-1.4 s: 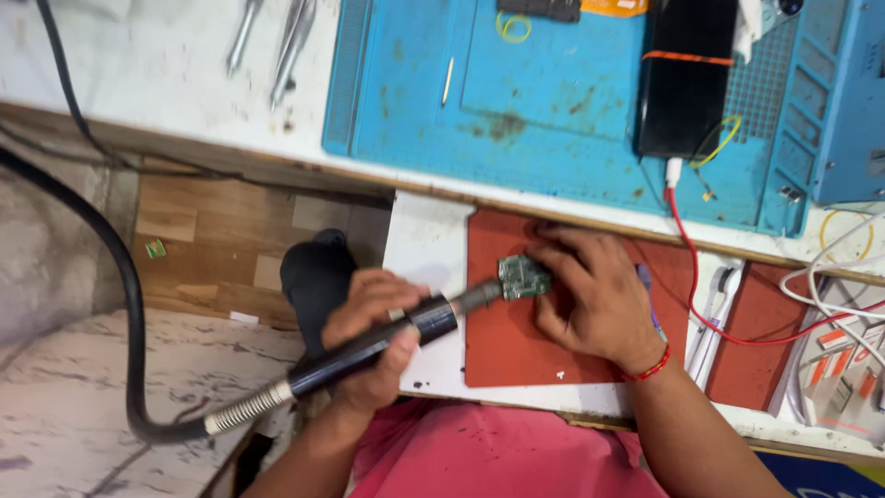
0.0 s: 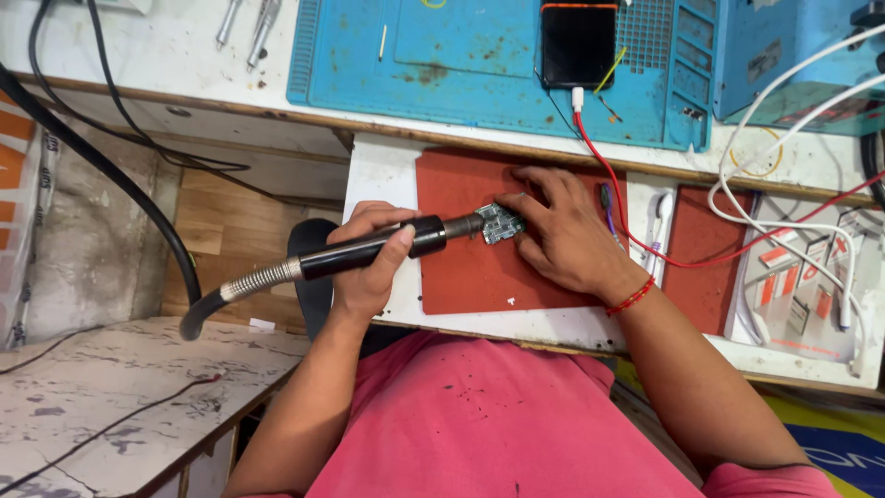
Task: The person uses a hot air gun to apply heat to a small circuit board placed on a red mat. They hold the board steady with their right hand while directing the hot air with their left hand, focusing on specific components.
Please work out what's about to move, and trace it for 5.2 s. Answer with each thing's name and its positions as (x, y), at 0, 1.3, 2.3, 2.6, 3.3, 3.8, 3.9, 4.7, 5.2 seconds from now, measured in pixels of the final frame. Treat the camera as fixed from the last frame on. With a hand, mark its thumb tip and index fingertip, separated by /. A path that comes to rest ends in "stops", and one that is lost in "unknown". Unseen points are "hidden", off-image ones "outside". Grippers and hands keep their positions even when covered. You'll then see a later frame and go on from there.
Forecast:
small green circuit board: (501, 221) (494, 201) (491, 198) (492, 199) (489, 211) (483, 208) (482, 212) (482, 211) (491, 214)
left hand: (410, 234)/(412, 218) (391, 226)/(389, 212) (407, 223)/(400, 208) (399, 220)/(394, 205) (407, 220)/(400, 205) (416, 240)/(414, 222) (408, 226)/(403, 212) (424, 242)/(418, 225) (410, 226)/(404, 210)
right hand: (525, 239)/(503, 199) (518, 214)/(512, 173) (515, 213)/(512, 172) (522, 209)/(511, 176) (520, 216)/(508, 183) (511, 214)/(505, 182) (511, 218)/(505, 188) (514, 215)/(499, 181) (519, 219)/(510, 186)

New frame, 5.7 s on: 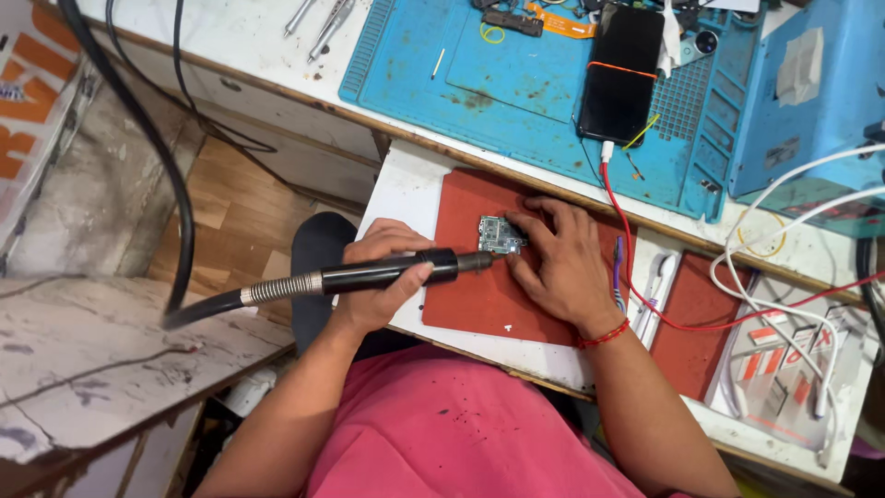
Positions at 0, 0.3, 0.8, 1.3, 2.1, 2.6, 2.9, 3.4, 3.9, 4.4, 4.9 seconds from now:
black hot air gun: (390, 271) (384, 270) (372, 262) (380, 272) (373, 255) (374, 262) (387, 274) (389, 267) (391, 266) (393, 273) (380, 269)
left hand: (430, 269)/(428, 248) (427, 259)/(419, 241) (410, 248)/(405, 234) (422, 271)/(420, 248) (412, 243)/(405, 224) (413, 255)/(412, 237) (430, 275)/(427, 251) (432, 261)/(426, 240) (434, 258)/(427, 237) (437, 274)/(430, 249) (419, 259)/(417, 244)

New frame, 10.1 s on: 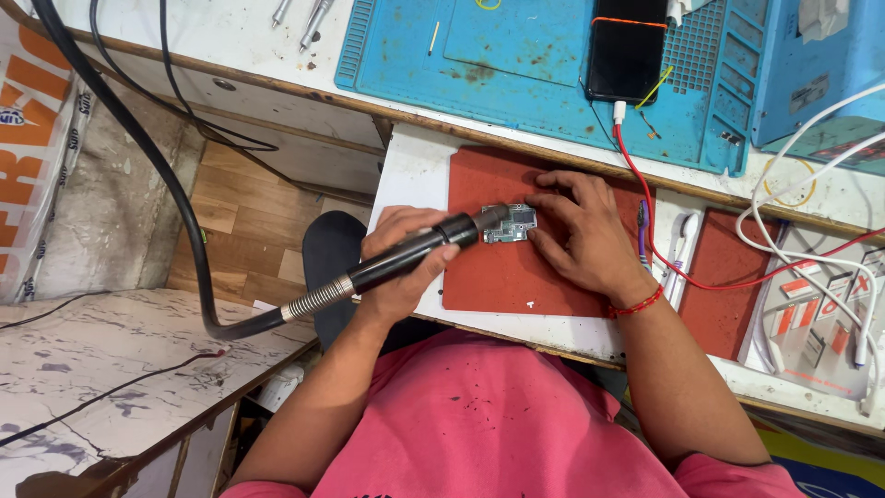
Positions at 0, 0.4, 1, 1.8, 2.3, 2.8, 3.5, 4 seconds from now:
left hand: (457, 250)/(443, 221) (461, 254)/(449, 222) (467, 263)/(457, 230) (450, 256)/(444, 234) (445, 246)/(434, 227) (442, 235)/(428, 217) (437, 244)/(429, 226) (436, 241)/(429, 221)

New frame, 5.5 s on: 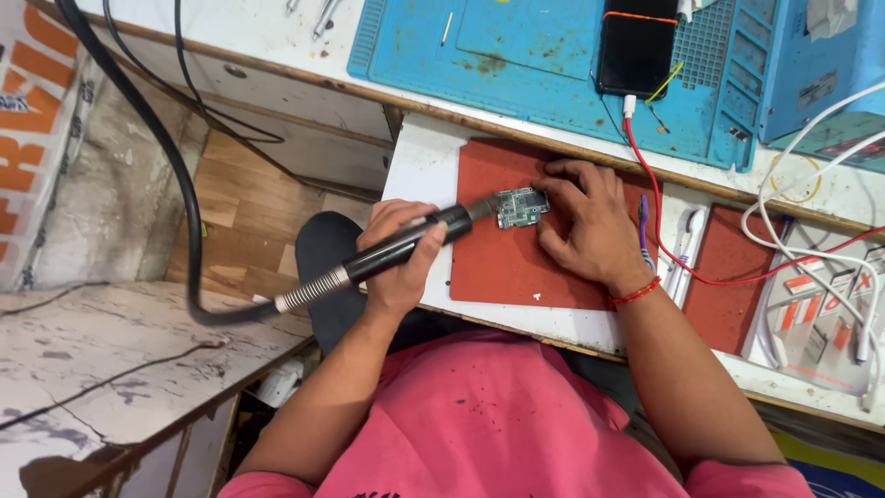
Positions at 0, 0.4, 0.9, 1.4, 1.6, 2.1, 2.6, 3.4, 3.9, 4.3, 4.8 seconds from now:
black hot air gun: (408, 246) (421, 262) (419, 253) (414, 246) (418, 252) (419, 243) (425, 254) (416, 244) (416, 244) (418, 251) (413, 244)
left hand: (444, 228)/(432, 212) (464, 256)/(454, 233) (461, 245)/(450, 225) (453, 232)/(437, 212) (459, 243)/(445, 222) (463, 232)/(447, 210) (469, 251)/(458, 226) (458, 232)/(442, 212) (459, 235)/(445, 215) (462, 244)/(451, 226) (454, 231)/(439, 215)
right hand: (545, 224)/(538, 183) (551, 221)/(540, 184) (544, 217)/(536, 185) (539, 221)/(535, 191) (539, 224)/(536, 193) (540, 226)/(539, 195) (537, 227)/(537, 193) (542, 224)/(531, 190) (532, 239)/(533, 187) (541, 229)/(539, 185) (556, 228)/(543, 185)

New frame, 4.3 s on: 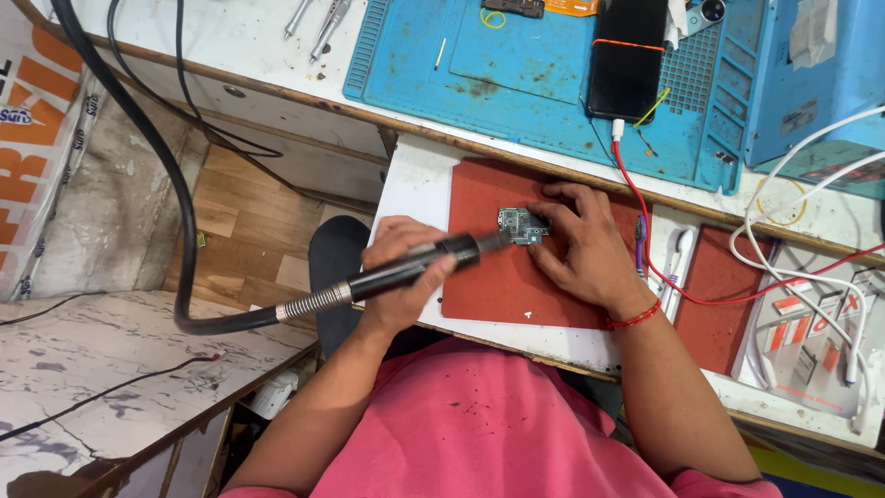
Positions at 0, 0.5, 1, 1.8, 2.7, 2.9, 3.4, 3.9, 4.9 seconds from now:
right hand: (535, 248)/(533, 205) (550, 246)/(537, 204) (547, 253)/(531, 215) (544, 254)/(529, 217) (543, 254)/(536, 208) (546, 252)/(548, 216) outside outside/(486, 497) (556, 255)/(553, 213)

